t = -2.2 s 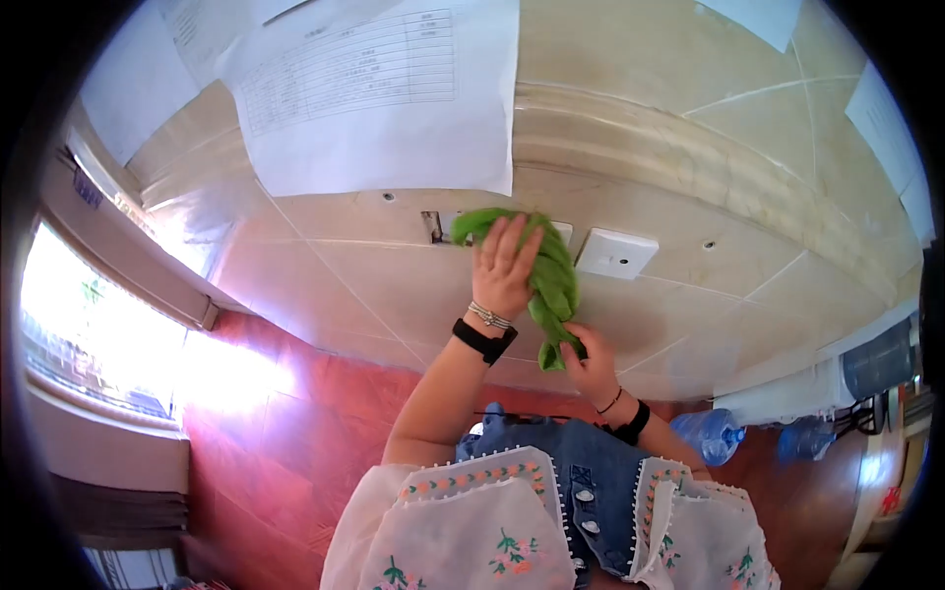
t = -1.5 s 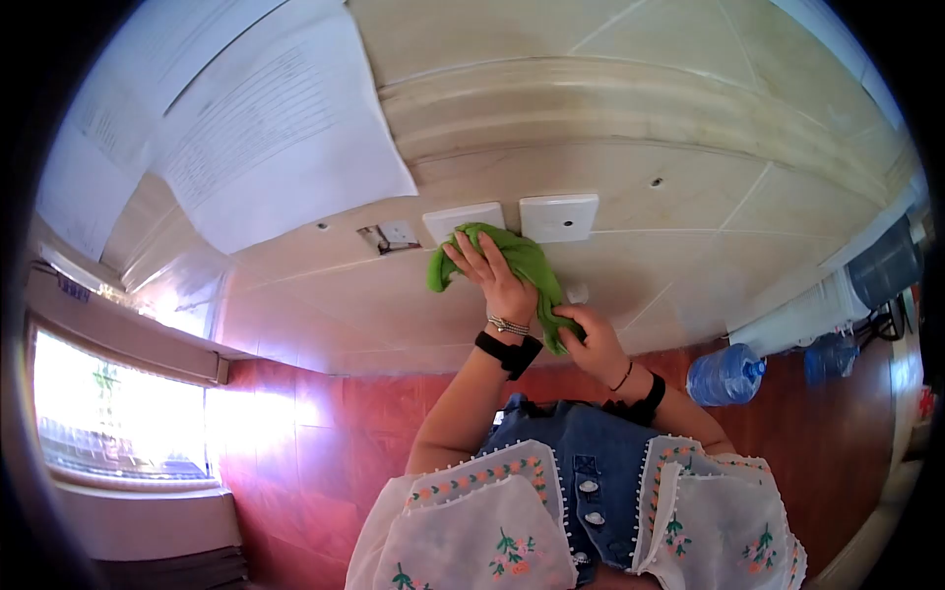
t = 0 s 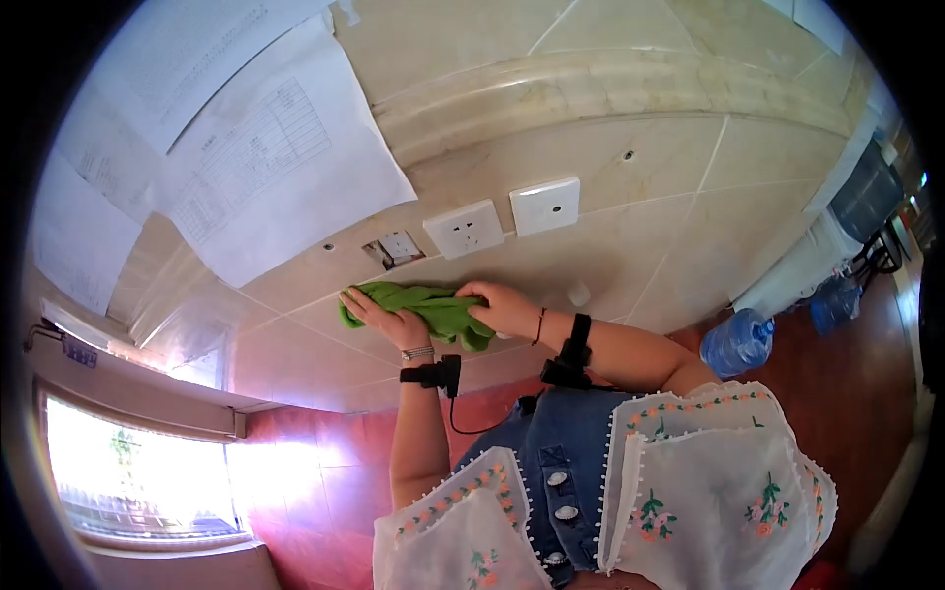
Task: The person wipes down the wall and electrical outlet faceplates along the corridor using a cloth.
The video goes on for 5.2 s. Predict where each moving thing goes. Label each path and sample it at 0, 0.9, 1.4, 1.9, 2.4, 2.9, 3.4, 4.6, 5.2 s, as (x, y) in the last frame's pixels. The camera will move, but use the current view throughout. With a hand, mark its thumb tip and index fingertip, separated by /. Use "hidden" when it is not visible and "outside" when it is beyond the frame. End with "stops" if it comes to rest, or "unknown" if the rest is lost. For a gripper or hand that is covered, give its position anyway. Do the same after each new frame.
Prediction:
green cleaning cloth: (422, 308) (580, 244) (533, 273) (415, 305) (363, 313) (303, 264) (344, 292) (317, 309) (323, 329)
left hand: (394, 305)/(354, 280) (564, 264)/(570, 232) (511, 291)/(504, 260) (414, 319)/(383, 296) (364, 318)/(329, 297) (301, 270)/(267, 253) (337, 306)/(316, 282) (315, 318)/(279, 314) (319, 335)/(286, 325)
right hand: (471, 304)/(460, 290) (627, 243)/(620, 220) (584, 265)/(563, 242) (455, 298)/(437, 283) (393, 324)/(381, 303) (337, 288)/(318, 264) (370, 312)/(356, 293) (338, 334)/(326, 316) (355, 350)/(332, 331)

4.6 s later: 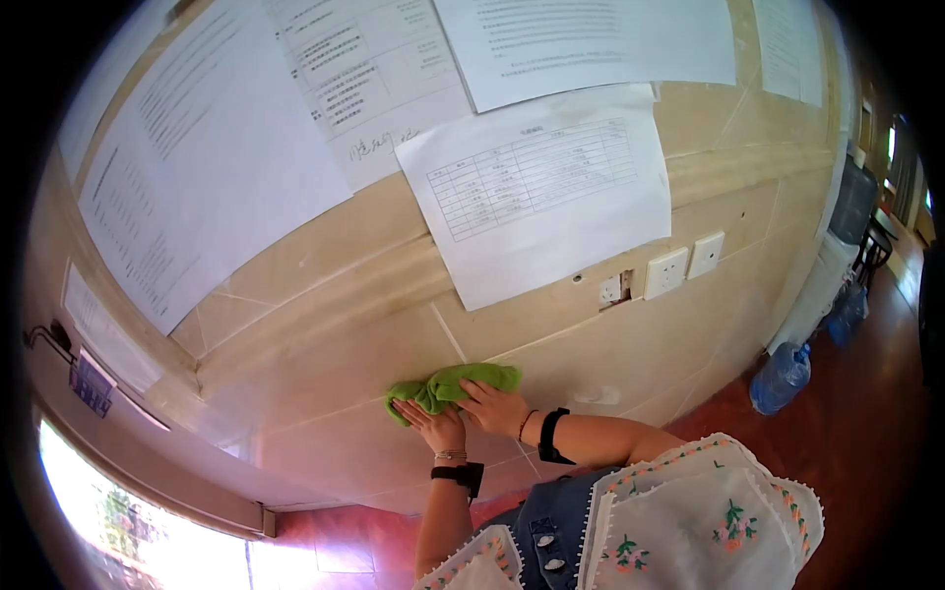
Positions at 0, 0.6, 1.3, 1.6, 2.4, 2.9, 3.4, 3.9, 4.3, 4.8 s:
green cleaning cloth: (447, 386) (455, 407) (388, 365) (399, 384) (451, 407) (511, 397) (557, 371) (507, 379) (390, 389) (295, 385)
left hand: (441, 398)/(403, 391) (446, 415)/(414, 403) (392, 366)/(355, 371) (400, 384)/(366, 389) (434, 417)/(409, 418) (482, 409)/(459, 411) (546, 392)/(534, 382) (467, 390)/(459, 388) (357, 400)/(338, 391) (279, 387)/(249, 378)
right hand: (473, 411)/(459, 394) (489, 427)/(467, 408) (417, 395)/(398, 374) (428, 409)/(406, 393) (488, 418)/(473, 411) (541, 406)/(533, 396) (583, 373)/(587, 362) (522, 387)/(524, 370) (419, 395)/(415, 379) (323, 400)/(320, 396)

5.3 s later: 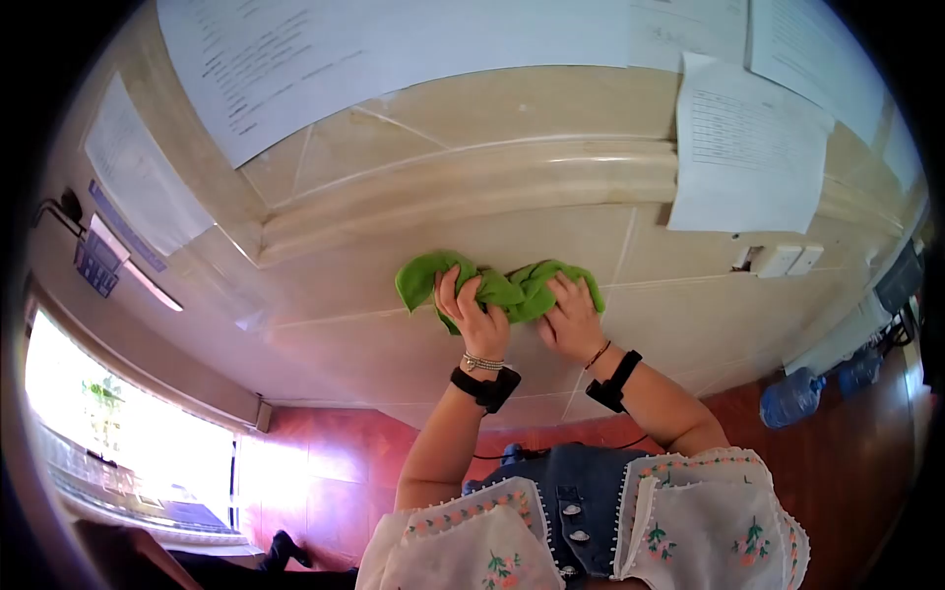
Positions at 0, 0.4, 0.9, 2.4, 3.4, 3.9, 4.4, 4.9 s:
green cleaning cloth: (505, 289) (570, 235) (559, 218) (347, 246) (614, 197) (587, 200) (351, 249) (258, 272)
left hand: (484, 295)/(476, 273) (541, 228)/(548, 206) (524, 228)/(536, 195) (366, 247)/(333, 238) (587, 206)/(594, 169) (566, 216)/(580, 176) (348, 251)/(330, 210) (248, 279)/(234, 253)
right hand: (544, 311)/(542, 292) (623, 222)/(642, 184) (596, 226)/(622, 185) (373, 264)/(359, 246) (667, 179)/(667, 161) (628, 180)/(625, 155) (359, 216)/(350, 199) (267, 236)/(268, 219)

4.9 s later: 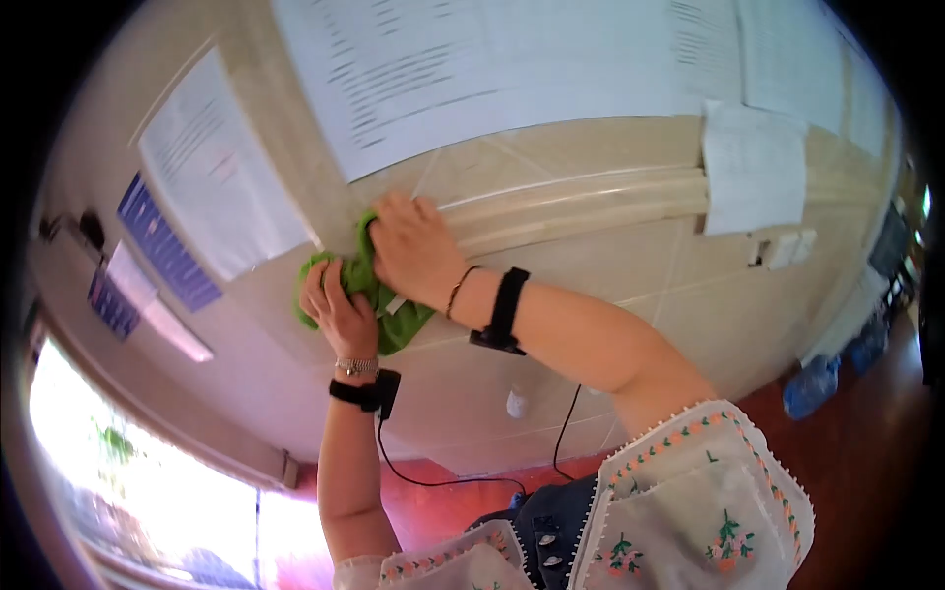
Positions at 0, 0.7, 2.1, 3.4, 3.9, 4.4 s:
green cleaning cloth: (366, 285) (581, 216) (644, 235) (356, 329) (333, 314) (334, 311)
left hand: (347, 295)/(336, 266) (567, 232)/(571, 196) (631, 259)/(649, 225) (310, 324)/(296, 302) (352, 327)/(322, 310) (358, 290)/(315, 279)
right hand: (382, 248)/(385, 231) (635, 196)/(642, 180) (686, 233)/(694, 201) (394, 329)/(389, 314) (362, 326)/(358, 307) (399, 343)/(382, 316)

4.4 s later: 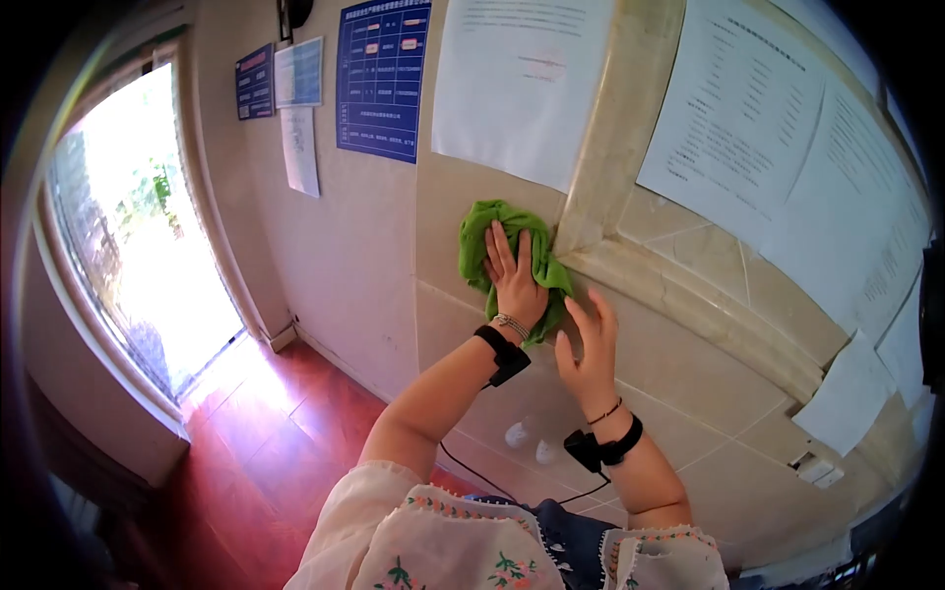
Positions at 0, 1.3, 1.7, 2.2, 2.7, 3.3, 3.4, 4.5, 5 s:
green cleaning cloth: (515, 263) (456, 221) (461, 225) (582, 266) (598, 238) (659, 94) (664, 68) (668, 34) (639, 113)
left hand: (547, 264)/(524, 225) (472, 214)/(444, 178) (476, 240)/(479, 213) (586, 270)/(611, 246) (618, 214)/(651, 189) (685, 51)/(703, 31) (693, 24)/(705, 4) (688, 2)/outside (650, 114)/(670, 80)
right hand: (566, 339)/(574, 308) (497, 361)/(498, 337) (465, 301)/(486, 275) (559, 311)/(608, 284) (576, 265)/(625, 235) (638, 117)/(689, 67) (651, 80)/(701, 35) (671, 33)/(690, 13) (618, 168)/(659, 131)

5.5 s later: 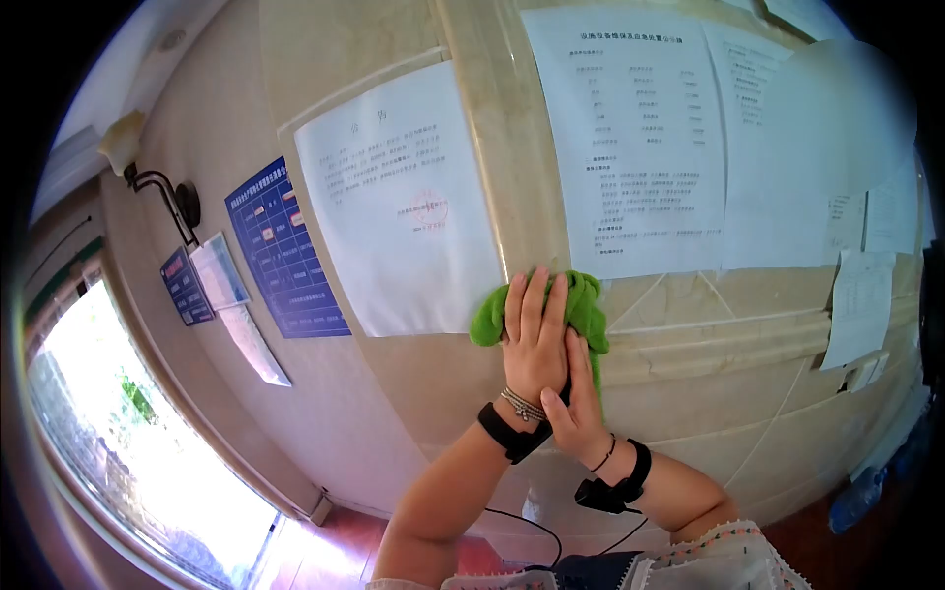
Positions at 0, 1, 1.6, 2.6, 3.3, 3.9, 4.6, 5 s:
green cleaning cloth: (549, 317) (480, 403) (413, 376) (484, 456) (590, 471) (696, 457) (799, 415) (781, 435)
left hand: (563, 318)/(560, 277) (460, 396)/(444, 379) (405, 387)/(383, 373) (476, 470)/(471, 457) (585, 486)/(593, 471) (693, 469)/(713, 453) (804, 440)/(816, 423) (779, 454)/(793, 433)
right hand: (543, 390)/(569, 331) (476, 445)/(473, 408) (413, 410)/(387, 383) (491, 485)/(475, 463) (603, 495)/(593, 476) (705, 473)/(707, 455) (806, 432)/(796, 420) (778, 447)/(775, 437)

